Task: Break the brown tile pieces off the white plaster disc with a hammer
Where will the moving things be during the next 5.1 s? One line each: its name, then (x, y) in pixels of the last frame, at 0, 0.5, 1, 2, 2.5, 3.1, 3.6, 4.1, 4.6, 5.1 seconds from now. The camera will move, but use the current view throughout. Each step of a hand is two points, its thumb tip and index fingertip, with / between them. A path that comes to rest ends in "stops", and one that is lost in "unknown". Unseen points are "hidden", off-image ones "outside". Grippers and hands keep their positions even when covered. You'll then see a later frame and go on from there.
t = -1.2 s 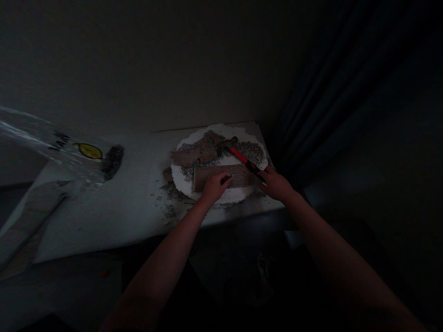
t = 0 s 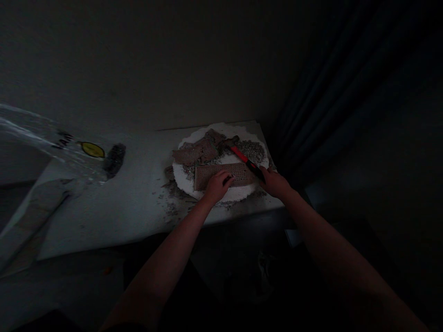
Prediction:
red and black claw hammer: (247, 161) (251, 162) (239, 215) (234, 221) (236, 216) (241, 215) (235, 223) (232, 223) (235, 216) (233, 216)
right hand: (261, 181)/(260, 169) (261, 184)/(261, 174) (268, 228)/(265, 202) (263, 232)/(262, 204) (264, 231)/(263, 203) (263, 231)/(263, 203) (262, 233)/(259, 206) (260, 236)/(258, 209) (260, 231)/(260, 204) (259, 233)/(259, 205)

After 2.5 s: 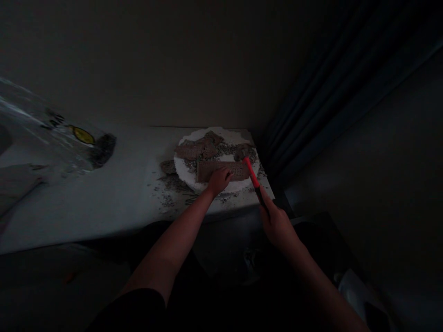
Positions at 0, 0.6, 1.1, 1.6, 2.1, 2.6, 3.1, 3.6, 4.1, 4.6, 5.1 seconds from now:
red and black claw hammer: (255, 181) (256, 181) (251, 188) (248, 190) (251, 184) (251, 184) (255, 184) (253, 186) (248, 190) (252, 186) (252, 190)

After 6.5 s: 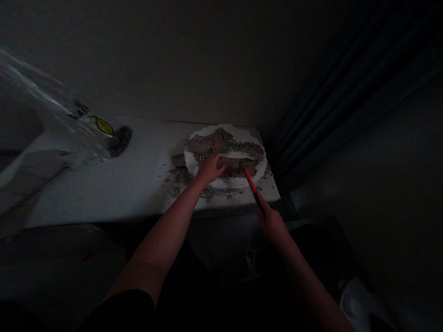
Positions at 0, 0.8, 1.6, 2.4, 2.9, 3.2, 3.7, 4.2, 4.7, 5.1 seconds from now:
red and black claw hammer: (253, 188) (261, 181) (261, 181) (262, 181) (262, 181) (262, 181) (264, 180) (264, 182) (263, 185) (268, 180)
left hand: (225, 166)/(225, 157) (196, 196)/(196, 193) (236, 173)/(236, 173) (240, 168)/(237, 173) (241, 168)/(238, 172) stops
right hand: (259, 210)/(258, 192) (263, 199)/(265, 184) (262, 200)/(265, 184) (262, 201)/(265, 185) (262, 201)/(265, 185) (262, 201)/(265, 185) (269, 205)/(269, 186) stops

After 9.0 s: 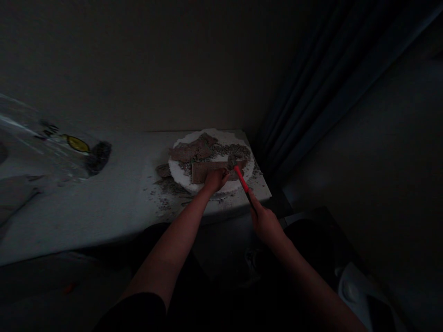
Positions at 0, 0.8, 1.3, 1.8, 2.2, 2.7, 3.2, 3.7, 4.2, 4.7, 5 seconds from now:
red and black claw hammer: (246, 187) (245, 189) (247, 188) (243, 191) (244, 188) (243, 191) (246, 193) (254, 189) stops
left hand: (229, 175)/(226, 176) (229, 175)/(226, 176) (230, 175)/(227, 177) (222, 184)/(219, 176) (201, 174)/(200, 168) (184, 204)/(185, 201) (180, 201)/(180, 199) (226, 176)/(226, 176) (230, 172)/(227, 176) stops

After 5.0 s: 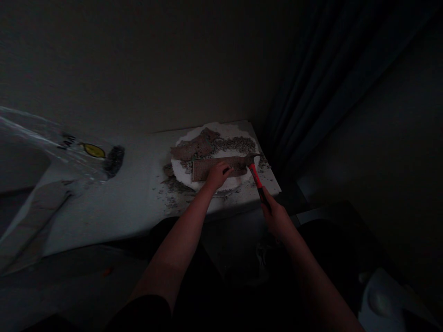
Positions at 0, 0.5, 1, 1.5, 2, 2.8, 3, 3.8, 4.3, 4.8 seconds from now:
red and black claw hammer: (258, 183) (249, 182) (250, 186) (259, 179) (252, 182) (251, 176) (251, 182) (249, 185) (250, 182) (251, 180)

